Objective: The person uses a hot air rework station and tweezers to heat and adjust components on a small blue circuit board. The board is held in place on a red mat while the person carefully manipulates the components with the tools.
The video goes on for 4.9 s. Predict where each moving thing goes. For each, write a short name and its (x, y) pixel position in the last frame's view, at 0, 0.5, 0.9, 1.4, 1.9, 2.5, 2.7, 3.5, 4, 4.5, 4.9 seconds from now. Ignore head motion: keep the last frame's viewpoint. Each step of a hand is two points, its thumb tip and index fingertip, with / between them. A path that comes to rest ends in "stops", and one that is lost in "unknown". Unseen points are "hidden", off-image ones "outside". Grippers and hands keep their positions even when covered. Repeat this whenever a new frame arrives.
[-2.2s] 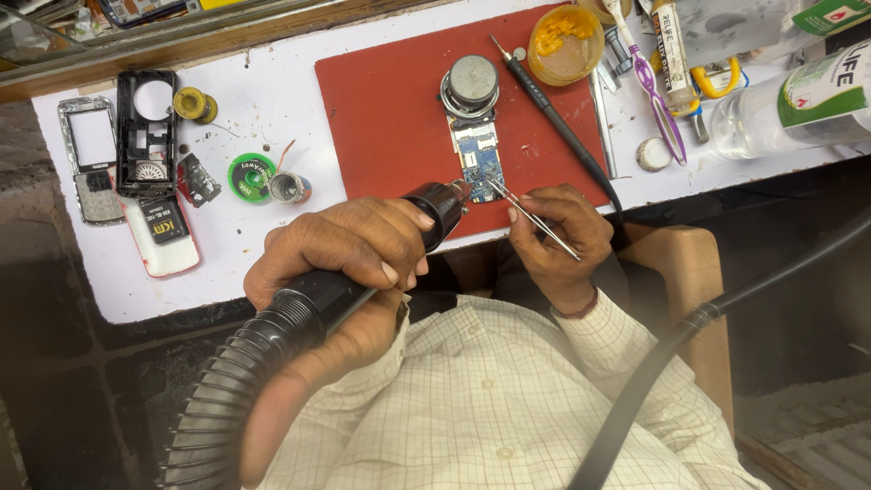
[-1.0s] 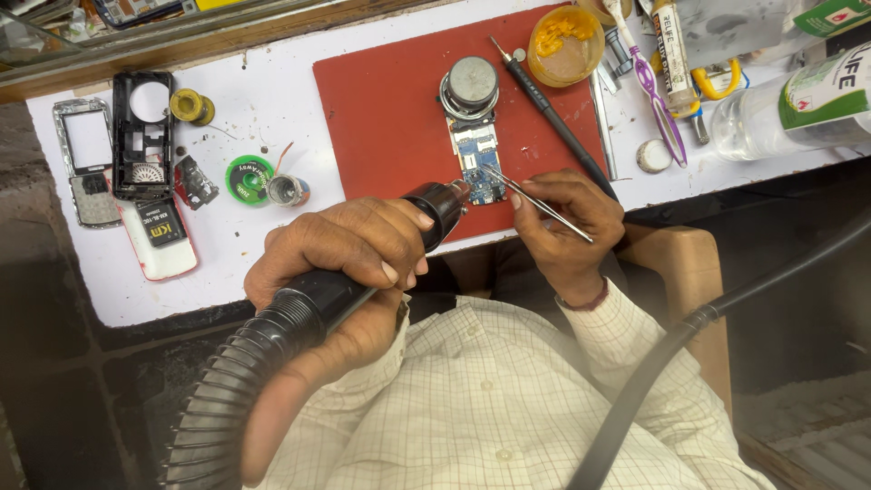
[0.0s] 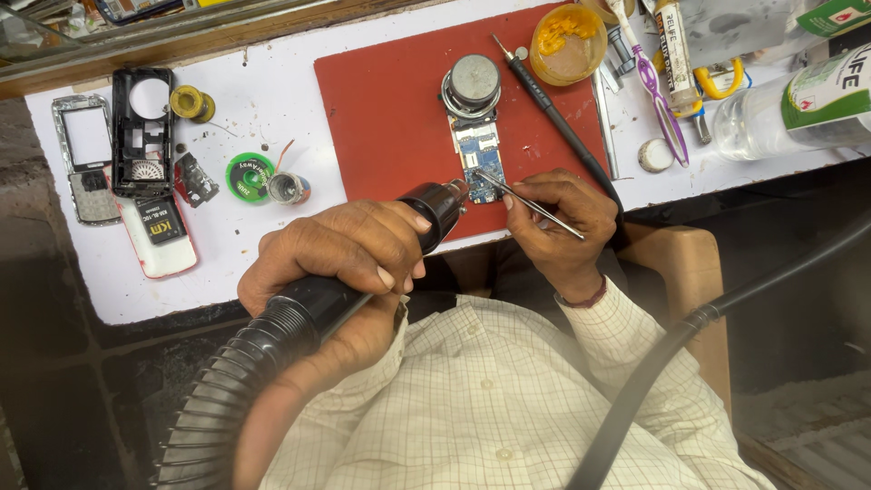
black hot air gun with ribbed hose: (327, 295) (332, 284) (334, 283) (370, 213) (414, 96) (377, 207) (367, 210) (369, 210) (374, 211) (373, 213) (361, 220)
left hand: (308, 357)/(373, 269) (277, 394)/(378, 263) (320, 359)/(387, 253) (337, 302)/(432, 191) (410, 137)/(462, 132) (353, 300)/(437, 191) (338, 308)/(432, 192) (336, 315)/(433, 193) (358, 301)/(438, 193) (343, 310)/(435, 193) (331, 319)/(432, 197)

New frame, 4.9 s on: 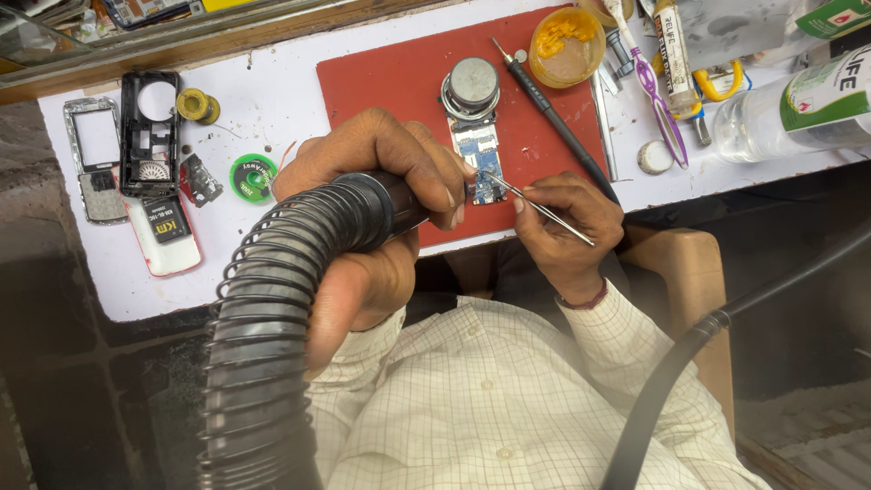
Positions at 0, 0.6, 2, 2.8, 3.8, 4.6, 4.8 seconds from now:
black hot air gun with ribbed hose: (359, 210) (349, 212) (355, 213) (380, 167) (380, 172) (375, 190) (355, 203)
left hand: (329, 299)/(430, 190) (315, 313)/(423, 198) (322, 289)/(425, 192) (364, 229)/(453, 158) (467, 207)/(500, 155) (369, 238)/(437, 185) (338, 274)/(427, 187)

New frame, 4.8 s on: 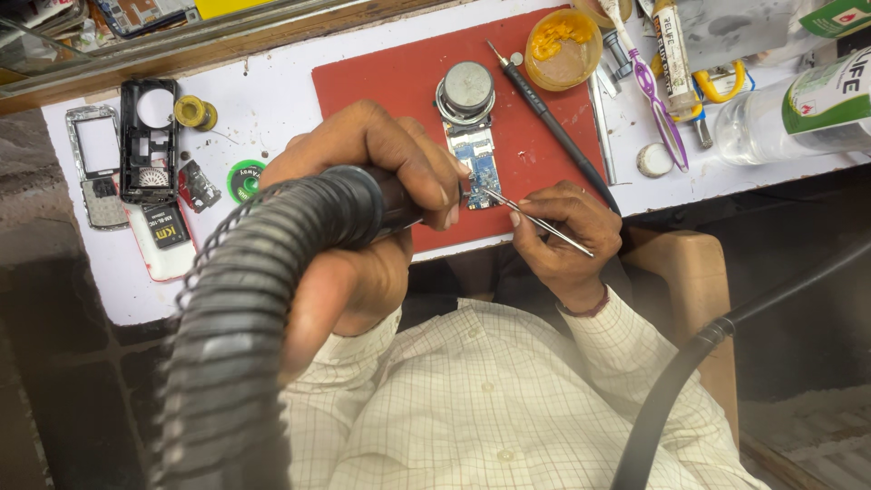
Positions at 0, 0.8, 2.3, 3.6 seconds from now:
left hand: (326, 278)/(423, 188) (316, 295)/(422, 190) unknown

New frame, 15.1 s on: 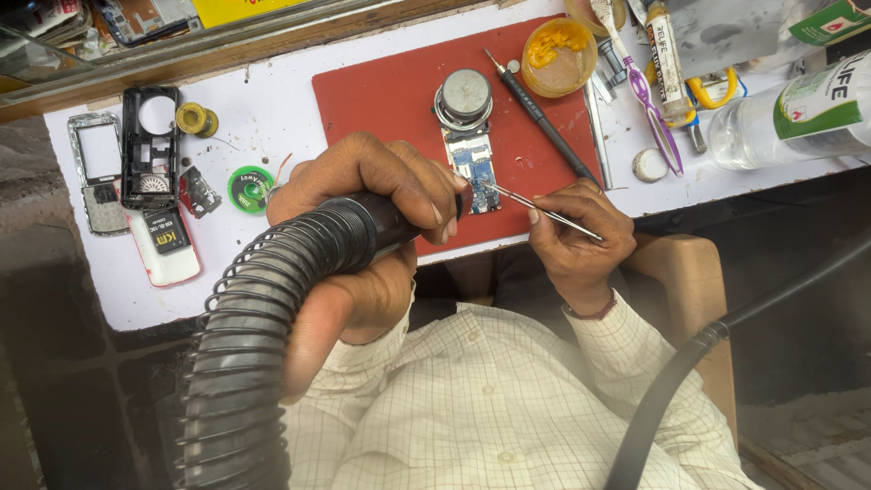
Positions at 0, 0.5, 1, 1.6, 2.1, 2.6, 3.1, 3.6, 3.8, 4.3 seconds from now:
black hot air gun with ribbed hose: (344, 233) (350, 231) hidden hidden hidden (350, 224) (345, 245) (345, 252) (346, 255) (341, 250)

